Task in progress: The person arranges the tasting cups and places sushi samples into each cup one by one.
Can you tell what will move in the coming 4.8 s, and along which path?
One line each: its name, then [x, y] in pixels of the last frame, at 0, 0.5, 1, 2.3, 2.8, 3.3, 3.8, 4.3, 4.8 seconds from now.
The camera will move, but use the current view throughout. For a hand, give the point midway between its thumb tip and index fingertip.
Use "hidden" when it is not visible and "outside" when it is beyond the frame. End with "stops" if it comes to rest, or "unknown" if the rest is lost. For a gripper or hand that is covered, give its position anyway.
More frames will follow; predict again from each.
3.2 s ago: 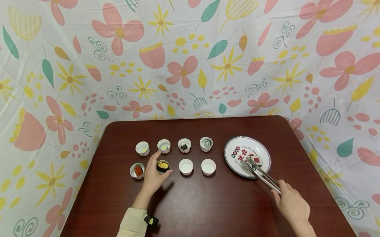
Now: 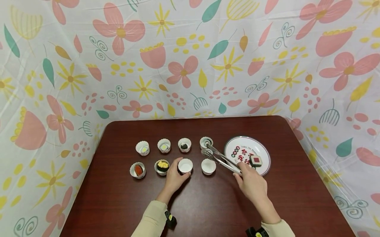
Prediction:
metal tongs: [224, 161] [212, 164] [204, 167] [201, 169] [204, 168] [221, 165] [242, 165] [257, 168] [265, 170]
sushi roll with spiral pattern: [208, 151] [197, 156] [188, 161] [185, 165] stops
right hand: [242, 171] [231, 173] [224, 175] [221, 177] [225, 176] [239, 175] [260, 175] [275, 179] [285, 182]

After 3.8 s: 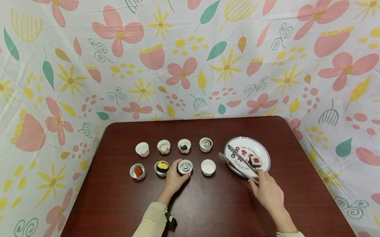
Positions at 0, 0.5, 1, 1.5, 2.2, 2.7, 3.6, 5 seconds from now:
metal tongs: [241, 165] [257, 168] [265, 170] [268, 173] [268, 173] [268, 172] [263, 168] [251, 167]
square sushi roll with red center: [256, 162] [256, 162] [256, 162] [256, 162] [256, 162] [255, 159] [249, 155] [237, 156]
right hand: [259, 175] [275, 179] [285, 182] [288, 185] [288, 185] [287, 184] [282, 179] [270, 179]

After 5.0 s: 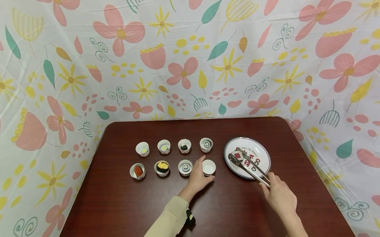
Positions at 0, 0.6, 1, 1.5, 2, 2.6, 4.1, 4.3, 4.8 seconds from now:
metal tongs: [252, 168] [240, 169] [232, 172] [227, 173] [225, 174] [224, 174] [255, 169] [259, 170] [264, 172]
square sushi roll with red center: [237, 157] [226, 158] [216, 160] [211, 163] [209, 165] stops
right hand: [270, 180] [260, 180] [252, 181] [246, 183] [244, 183] [244, 183] [271, 181] [276, 182] [281, 186]

